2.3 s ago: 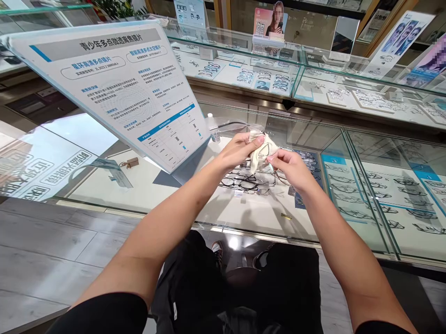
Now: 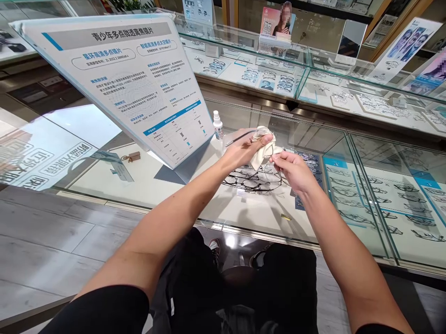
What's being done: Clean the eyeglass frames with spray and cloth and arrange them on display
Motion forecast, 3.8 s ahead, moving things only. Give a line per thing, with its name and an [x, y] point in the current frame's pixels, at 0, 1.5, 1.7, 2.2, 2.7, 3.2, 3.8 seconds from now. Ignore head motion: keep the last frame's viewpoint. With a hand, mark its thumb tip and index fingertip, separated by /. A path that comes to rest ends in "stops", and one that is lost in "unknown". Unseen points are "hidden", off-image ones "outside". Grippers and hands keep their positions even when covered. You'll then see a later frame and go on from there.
thin black-framed eyeglasses: [269, 155] [250, 189] [252, 190] [285, 146] [285, 147] [288, 145] [288, 144]
cream cleaning cloth: [263, 148] [235, 179] [238, 183] [269, 156] [269, 157] [276, 160] [276, 159]
left hand: [276, 142]/[263, 149] [255, 170]/[241, 169] [250, 186]/[244, 190] [278, 165]/[279, 165] [284, 160]/[278, 161] [286, 162]/[287, 163] [295, 157]/[285, 161]
right hand: [270, 157]/[271, 162] [276, 181]/[268, 185] [276, 181]/[270, 183] [288, 150]/[282, 153] [286, 148]/[285, 152] [289, 144]/[286, 148] [289, 146]/[283, 150]

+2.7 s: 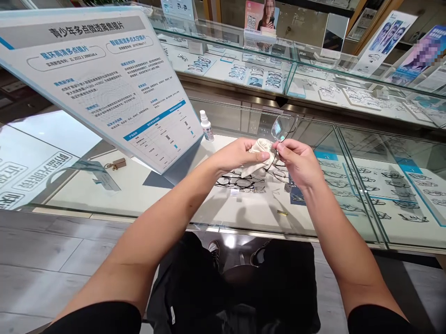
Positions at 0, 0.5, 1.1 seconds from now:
left hand: [275, 157]/[270, 159] [277, 160]/[279, 161] [286, 154]/[277, 158]

